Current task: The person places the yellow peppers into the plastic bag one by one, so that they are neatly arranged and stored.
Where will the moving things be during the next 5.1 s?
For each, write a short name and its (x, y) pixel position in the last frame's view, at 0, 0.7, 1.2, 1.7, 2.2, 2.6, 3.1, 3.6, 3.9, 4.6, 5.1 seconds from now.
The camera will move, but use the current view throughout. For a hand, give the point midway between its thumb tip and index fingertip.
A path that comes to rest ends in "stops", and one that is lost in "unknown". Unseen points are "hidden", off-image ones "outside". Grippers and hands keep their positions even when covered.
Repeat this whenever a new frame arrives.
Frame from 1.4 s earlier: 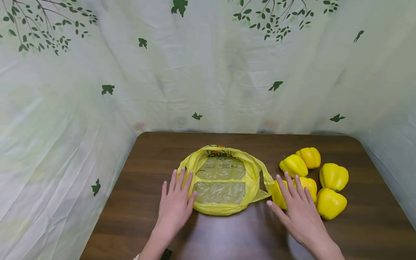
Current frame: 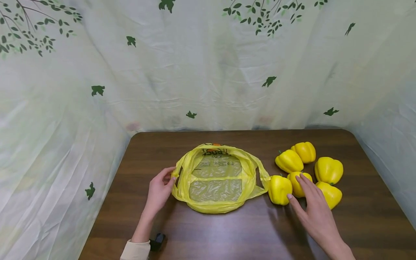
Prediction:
yellow bell pepper: (280, 190) (280, 190) (280, 188) (280, 187) (281, 190) (284, 190) (287, 187) (276, 182) (268, 179) (250, 175) (240, 172)
right hand: (285, 185) (280, 183) (274, 182) (273, 183) (276, 187) (279, 186) (283, 184) (272, 177) (263, 174) (245, 171) (235, 168)

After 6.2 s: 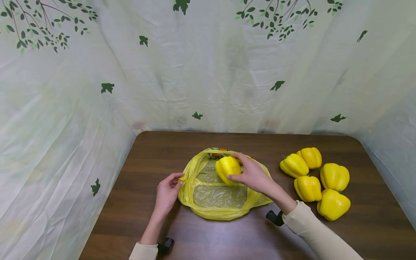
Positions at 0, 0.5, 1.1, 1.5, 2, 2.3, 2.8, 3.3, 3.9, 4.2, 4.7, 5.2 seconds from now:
yellow bell pepper: (228, 170) (223, 169) (220, 167) (216, 168) (214, 167) stops
right hand: (223, 165) (218, 165) (213, 164) (210, 166) (208, 163) (206, 163) (205, 163) (204, 163) (206, 164) (209, 164) (218, 166) (231, 173)

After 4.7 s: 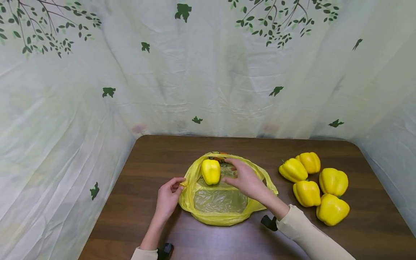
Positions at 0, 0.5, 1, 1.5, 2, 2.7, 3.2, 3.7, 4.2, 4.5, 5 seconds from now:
yellow bell pepper: (293, 170) (293, 170) (293, 170) (293, 170) (292, 170) (291, 169) (289, 169) (286, 168) (283, 165) (279, 163) (272, 163)
right hand: (217, 170) (230, 177) (247, 178) (266, 173) (281, 165) (284, 163) (283, 166) (281, 166) (278, 163) (276, 161) (269, 162)

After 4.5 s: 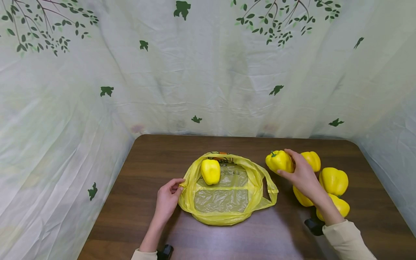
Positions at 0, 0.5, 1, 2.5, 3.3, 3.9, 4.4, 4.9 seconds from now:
yellow bell pepper: (280, 162) (272, 162) (261, 166) (238, 171) (234, 171) (231, 172) stops
right hand: (276, 161) (269, 162) (258, 165) (232, 168) (226, 167) stops

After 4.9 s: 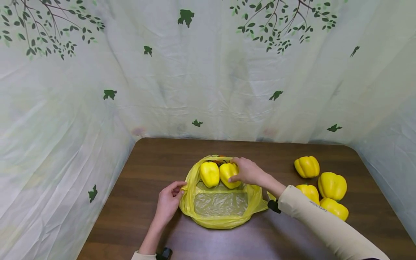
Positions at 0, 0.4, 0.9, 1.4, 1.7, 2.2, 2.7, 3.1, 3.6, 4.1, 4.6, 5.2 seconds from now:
right hand: (224, 171) (224, 171) (228, 171) (237, 175) (245, 181) (266, 189) (289, 197) (308, 199) (328, 199) (329, 202) (332, 206) (338, 212)

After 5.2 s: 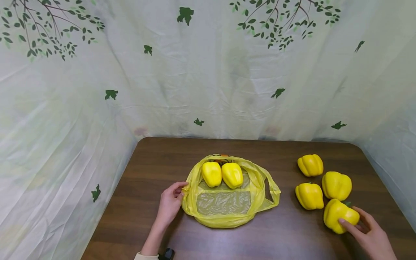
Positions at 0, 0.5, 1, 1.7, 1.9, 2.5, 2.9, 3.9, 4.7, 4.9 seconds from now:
yellow bell pepper: (341, 216) (343, 210) (335, 199) (310, 190) (304, 189) (289, 185) (277, 182) (257, 177) (253, 177) (251, 177)
right hand: (343, 211) (343, 203) (334, 193) (308, 185) (303, 184) (287, 180) (275, 178) (255, 173) (250, 173) (249, 173)

